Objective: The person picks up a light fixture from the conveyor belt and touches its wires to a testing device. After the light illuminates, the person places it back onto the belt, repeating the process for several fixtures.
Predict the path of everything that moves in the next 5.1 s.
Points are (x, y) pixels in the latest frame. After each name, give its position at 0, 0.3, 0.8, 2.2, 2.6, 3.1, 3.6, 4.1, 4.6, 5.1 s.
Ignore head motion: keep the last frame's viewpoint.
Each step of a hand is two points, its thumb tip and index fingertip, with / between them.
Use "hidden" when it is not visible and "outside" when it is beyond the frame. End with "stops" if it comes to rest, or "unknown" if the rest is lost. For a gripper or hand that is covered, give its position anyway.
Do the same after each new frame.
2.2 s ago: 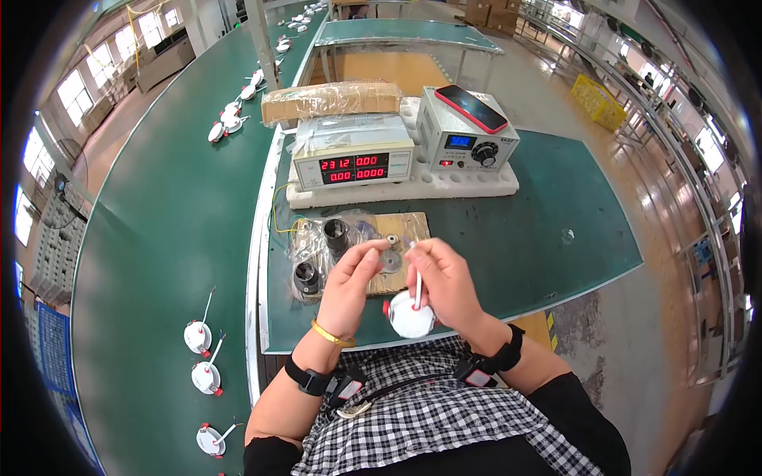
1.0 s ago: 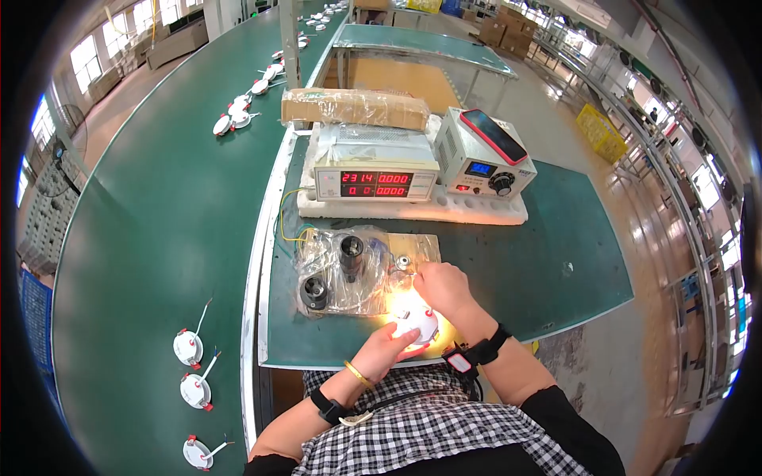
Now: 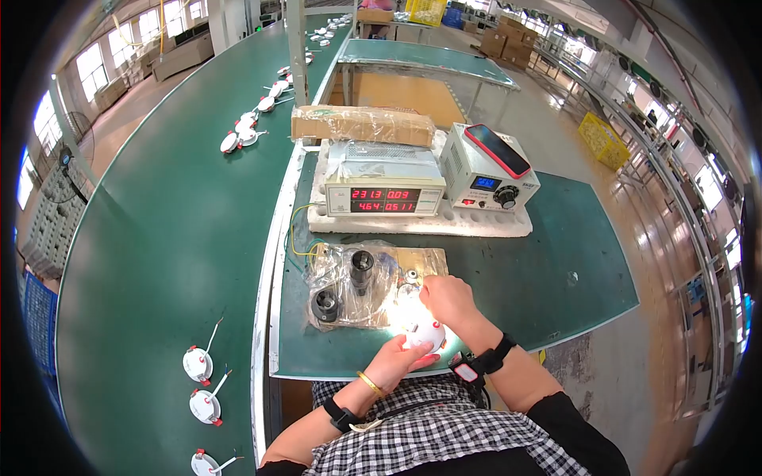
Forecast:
white round downlight with red clips: (424, 333) (424, 334) (425, 335) (237, 338) (218, 368) (198, 401) stops
white round downlight with red clips: (248, 137) (248, 137) (248, 137) (248, 137) (248, 137) (245, 137) (294, 264) (444, 367) (463, 376) (454, 337)
left hand: (427, 343)/(431, 337) (428, 345)/(432, 340) (426, 345)/(433, 343) (224, 339)/(229, 334) (214, 232)/(208, 224) (260, 160)/(260, 145) (269, 216)/(269, 209) (415, 303)/(412, 297) (432, 293)/(430, 296) (410, 342)/(410, 325)
right hand: (425, 292)/(430, 294) (425, 292)/(431, 295) (424, 291)/(430, 295) (454, 285)/(448, 291) (470, 280)/(465, 284) (474, 287)/(470, 290) (407, 265)/(397, 259) (423, 324)/(419, 321) (439, 327)/(432, 323) (467, 285)/(459, 280)

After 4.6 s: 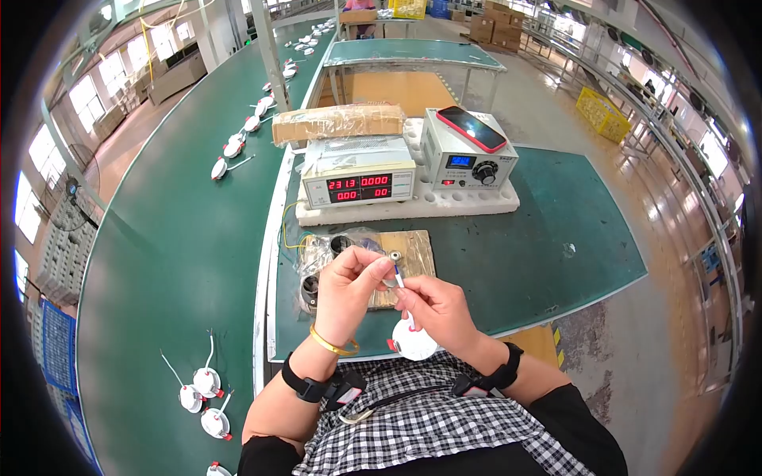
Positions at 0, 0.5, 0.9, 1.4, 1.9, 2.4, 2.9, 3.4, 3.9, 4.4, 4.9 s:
white round downlight with red clips: (414, 338) (407, 301) (414, 304) (412, 312) stops
left hand: (388, 262)/(388, 265) (385, 316)/(389, 301) (411, 316)/(409, 301) (414, 331)/(409, 307) (407, 321)/(406, 307) (392, 309)/(414, 312) (402, 315)/(415, 316) (407, 320)/(415, 315) (405, 318)/(415, 314) stops
right hand: (402, 295)/(396, 292) (427, 254)/(420, 250) (426, 253)/(425, 256) (413, 268)/(419, 275) stops

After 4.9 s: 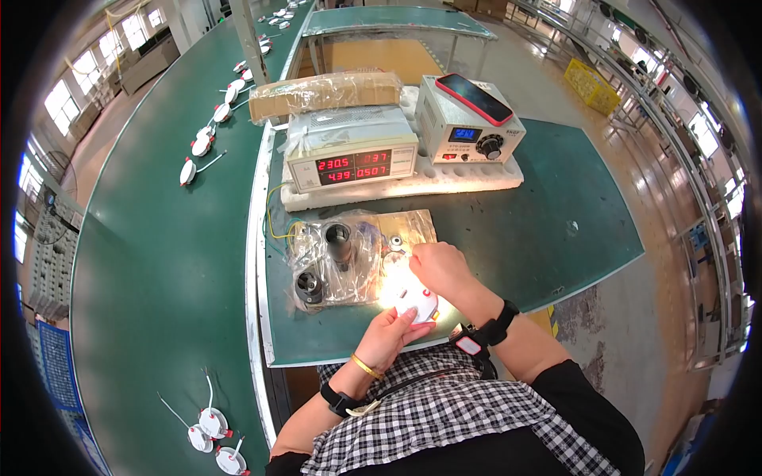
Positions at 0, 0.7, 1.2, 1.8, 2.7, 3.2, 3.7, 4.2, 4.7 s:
white round downlight with red clips: (416, 302) (411, 309) (206, 397) stops
white round downlight with red clips: (188, 173) (188, 173) (188, 173) (186, 173) (425, 344) (448, 350) (429, 311) (430, 315) (425, 309)
left hand: (411, 310)/(423, 309) (393, 312)/(411, 313) (183, 294)/(176, 289) (195, 183)/(195, 182) (412, 325)/(410, 315) (406, 276)/(405, 278) (432, 324)/(430, 302) (432, 321)/(436, 309) (427, 313)/(435, 302)
right hand: (415, 260)/(420, 264) (405, 263)/(411, 264) (452, 250)/(449, 257) (456, 239)/(452, 240) (406, 286)/(404, 280) (433, 294)/(426, 294) (451, 268)/(439, 261) (426, 263)/(430, 267) (413, 258)/(419, 263)

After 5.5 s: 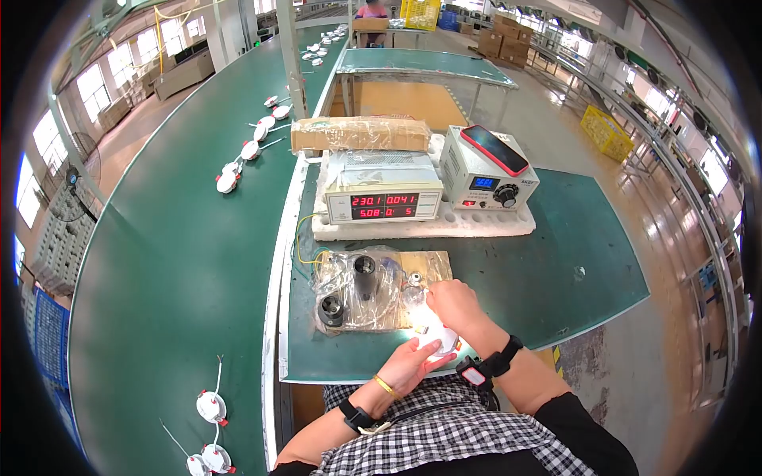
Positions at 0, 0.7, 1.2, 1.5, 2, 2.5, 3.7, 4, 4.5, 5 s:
white round downlight with red clips: (438, 340) (438, 339) (440, 337) (450, 334) (356, 344) (218, 409) stops
white round downlight with red clips: (226, 183) (226, 183) (226, 183) (226, 183) (226, 183) (226, 183) (374, 314) (452, 346) (448, 346) (442, 335)
right hand: (431, 297)/(437, 301) (430, 297)/(435, 301) (429, 295)/(437, 300) (432, 299)/(435, 301) (429, 293)/(430, 297) (475, 276)/(471, 281) (410, 260)/(391, 255) (449, 303)/(437, 305) (461, 297)/(449, 299) (465, 283)/(456, 283)

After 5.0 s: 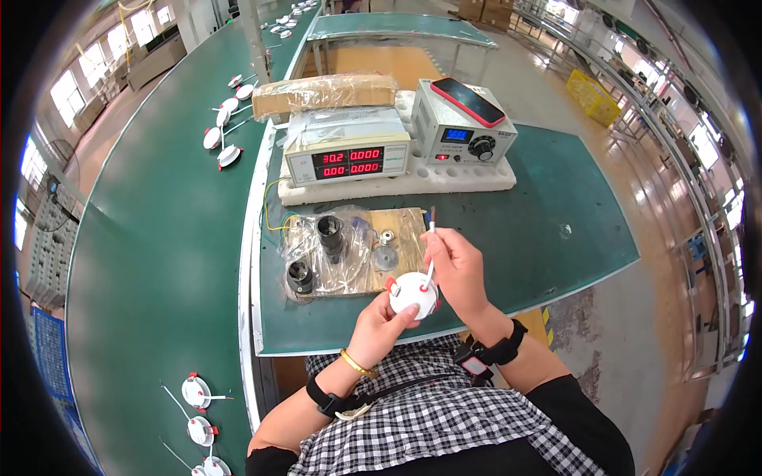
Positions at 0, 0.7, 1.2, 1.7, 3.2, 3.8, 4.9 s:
white round downlight with red clips: (413, 296) (400, 298) (399, 302) (400, 301) (401, 303) (403, 303) (179, 365)
left hand: (412, 306)/(410, 288) (404, 307)/(409, 297) (395, 306)/(407, 294) (401, 309)/(405, 290) (401, 307)/(413, 299) (400, 307)/(412, 299) (178, 306)/(172, 305)
right hand: (434, 238)/(425, 239) (402, 252)/(407, 259) (402, 253)/(408, 258) (401, 253)/(407, 259) (400, 253)/(409, 260) (401, 254)/(408, 259) (439, 243)/(435, 255)

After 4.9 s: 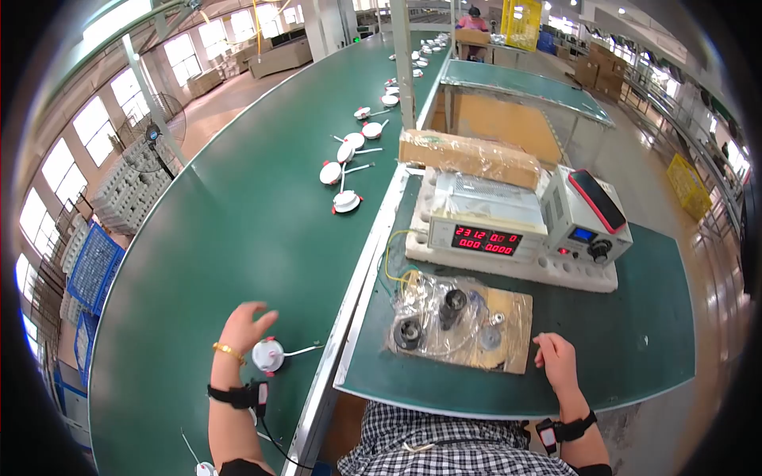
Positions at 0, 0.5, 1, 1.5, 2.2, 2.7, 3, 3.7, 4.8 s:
white round downlight with red clips: (346, 201) (350, 198) (438, 311) (520, 405) (512, 421) (523, 397) (517, 384) (507, 379) (506, 374)
left hand: (274, 316)/(264, 310) (358, 206)/(338, 191) (443, 339)/(426, 291) (505, 351)/(509, 338) (511, 343)/(517, 339) (478, 372)/(488, 360) (502, 389)/(507, 372) (504, 383)/(511, 374) (503, 380)/(511, 374)
right hand: (543, 337)/(536, 346) (552, 329)/(544, 338) (499, 298)/(490, 281) (523, 367)/(515, 363) (518, 367)/(509, 364) (554, 359)/(540, 356) (555, 348)/(543, 342) (510, 340)/(513, 342) (510, 336)/(513, 340)

